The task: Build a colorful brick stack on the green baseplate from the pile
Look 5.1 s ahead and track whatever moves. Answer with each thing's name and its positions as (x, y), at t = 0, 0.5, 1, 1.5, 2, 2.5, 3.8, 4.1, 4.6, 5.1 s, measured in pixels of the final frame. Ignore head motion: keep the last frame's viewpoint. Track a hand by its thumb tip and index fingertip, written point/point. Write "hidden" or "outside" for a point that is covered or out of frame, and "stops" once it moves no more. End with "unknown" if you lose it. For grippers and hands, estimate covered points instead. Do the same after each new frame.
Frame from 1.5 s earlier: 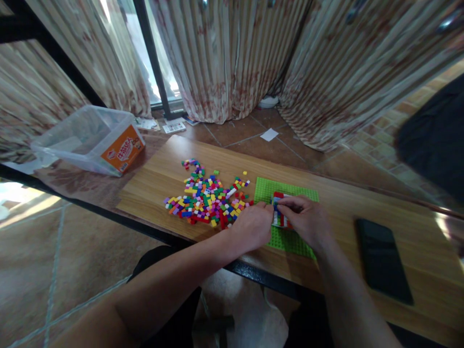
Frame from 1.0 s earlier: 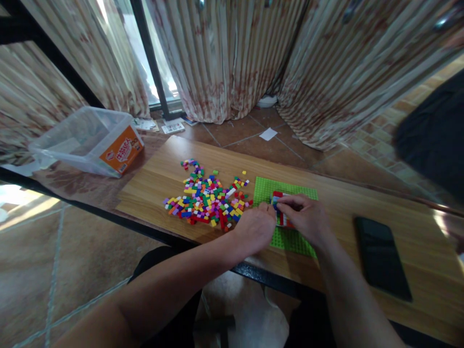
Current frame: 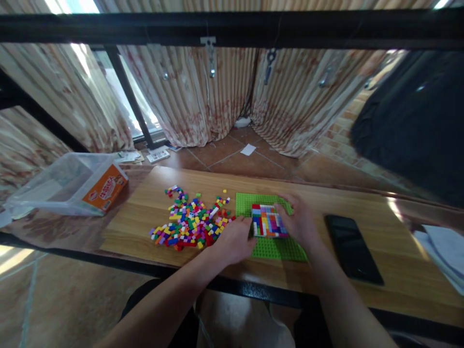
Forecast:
green baseplate with colorful brick stack: (270, 225) (277, 227) (273, 233) (271, 231) (271, 231) (274, 238) (269, 241) (267, 239) (278, 245) (278, 245)
long red brick: hidden hidden hidden hidden hidden hidden hidden (184, 241) (244, 220) (274, 212)
left hand: (253, 236)/(252, 229) (260, 230)/(257, 229) (254, 222)/(261, 210) (247, 246)/(255, 225) (182, 337)/(198, 313) outside (186, 245)/(192, 244) (182, 245)/(187, 241) (244, 224)/(245, 223) (275, 214)/(278, 212)
right hand: (275, 204)/(274, 197) (284, 206)/(282, 215) (291, 219)/(290, 229) (291, 224)/(285, 230) (279, 239)/(283, 230) (285, 249)/(286, 239) (281, 248)/(286, 240) (277, 247)/(280, 237) (292, 215)/(284, 213) (282, 213)/(273, 210)

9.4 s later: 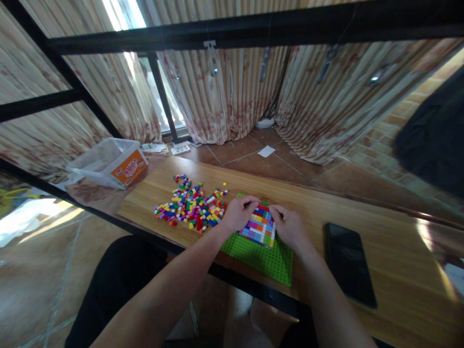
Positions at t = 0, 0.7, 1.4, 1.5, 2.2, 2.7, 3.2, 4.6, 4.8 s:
blue brick: hidden hidden hidden hidden hidden hidden hidden (219, 206) (236, 205)
left hand: (257, 203)/(262, 205) (257, 207)/(261, 209) (257, 207)/(261, 210) (257, 208)/(261, 211) (253, 202)/(259, 200) (225, 238)/(228, 228) (239, 259)/(245, 241) (220, 202)/(222, 210) (238, 207)/(240, 205)
right hand: (271, 208)/(264, 212) (271, 211)/(265, 213) (271, 213)/(265, 213) (271, 213)/(265, 214) (279, 211)/(274, 205) (277, 212)/(272, 214) (269, 210)/(264, 213) stops

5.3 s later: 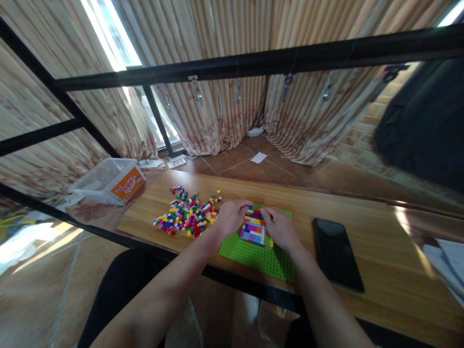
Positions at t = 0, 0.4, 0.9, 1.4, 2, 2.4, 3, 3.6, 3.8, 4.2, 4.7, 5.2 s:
small white brick: hidden hidden hidden hidden hidden hidden hidden (208, 208) (212, 210) (221, 214) (235, 220) (238, 224)
left hand: (246, 208)/(253, 207) (249, 209)/(256, 211) (249, 210)/(257, 210) (250, 210)/(256, 213) (249, 212)/(253, 212) (204, 208)/(205, 210) (206, 209)/(207, 208) (204, 206)/(208, 206) (206, 209)/(210, 209) (210, 204)/(210, 205) (238, 219)/(240, 220) (239, 227)/(239, 226)
right hand: (261, 210)/(258, 218) (261, 211)/(258, 217) (261, 210)/(256, 214) (258, 212)/(252, 212) (258, 214)/(253, 213) (258, 214)/(254, 214) (258, 213)/(254, 213) (258, 213)/(254, 213) (258, 213)/(254, 213) (259, 211)/(254, 213) (255, 217)/(252, 213) (240, 230)/(237, 233)

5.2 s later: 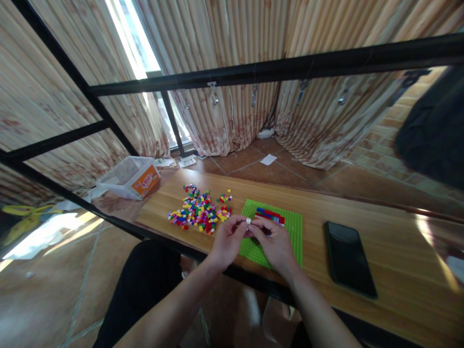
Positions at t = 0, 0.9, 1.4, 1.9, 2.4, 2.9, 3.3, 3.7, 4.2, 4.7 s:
small white brick: (249, 221) (244, 230) (245, 231) (245, 232) (245, 232) (246, 232) (243, 231) hidden hidden hidden
left hand: (250, 224)/(250, 224) (243, 233)/(246, 234) (243, 234)/(246, 235) (243, 234)/(246, 235) (243, 235)/(247, 235) (244, 235)/(247, 236) (242, 234)/(244, 236) (218, 225)/(218, 227) (213, 229)/(216, 227) (213, 233)/(209, 235)
right hand: (250, 228)/(247, 230) (290, 218)/(284, 215) (285, 218)/(279, 213) (283, 218)/(279, 216) (281, 217)/(280, 216) (279, 217)/(280, 216) (294, 210)/(292, 210) (292, 211)/(290, 210) (289, 213)/(286, 213) (288, 216)/(285, 215)

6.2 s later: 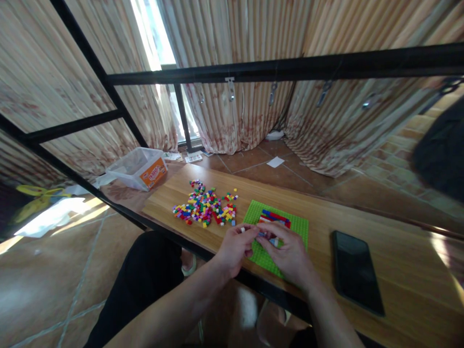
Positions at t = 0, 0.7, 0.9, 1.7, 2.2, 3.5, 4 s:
left hand: (261, 228)/(256, 233) (249, 229)/(249, 232) (251, 234)/(252, 235) stops
right hand: (262, 236)/(257, 228) (304, 223)/(295, 221) (296, 223)/(288, 221) (290, 222)/(284, 220) (290, 223)/(283, 221) (287, 219)/(283, 221) (292, 218)/(286, 219)

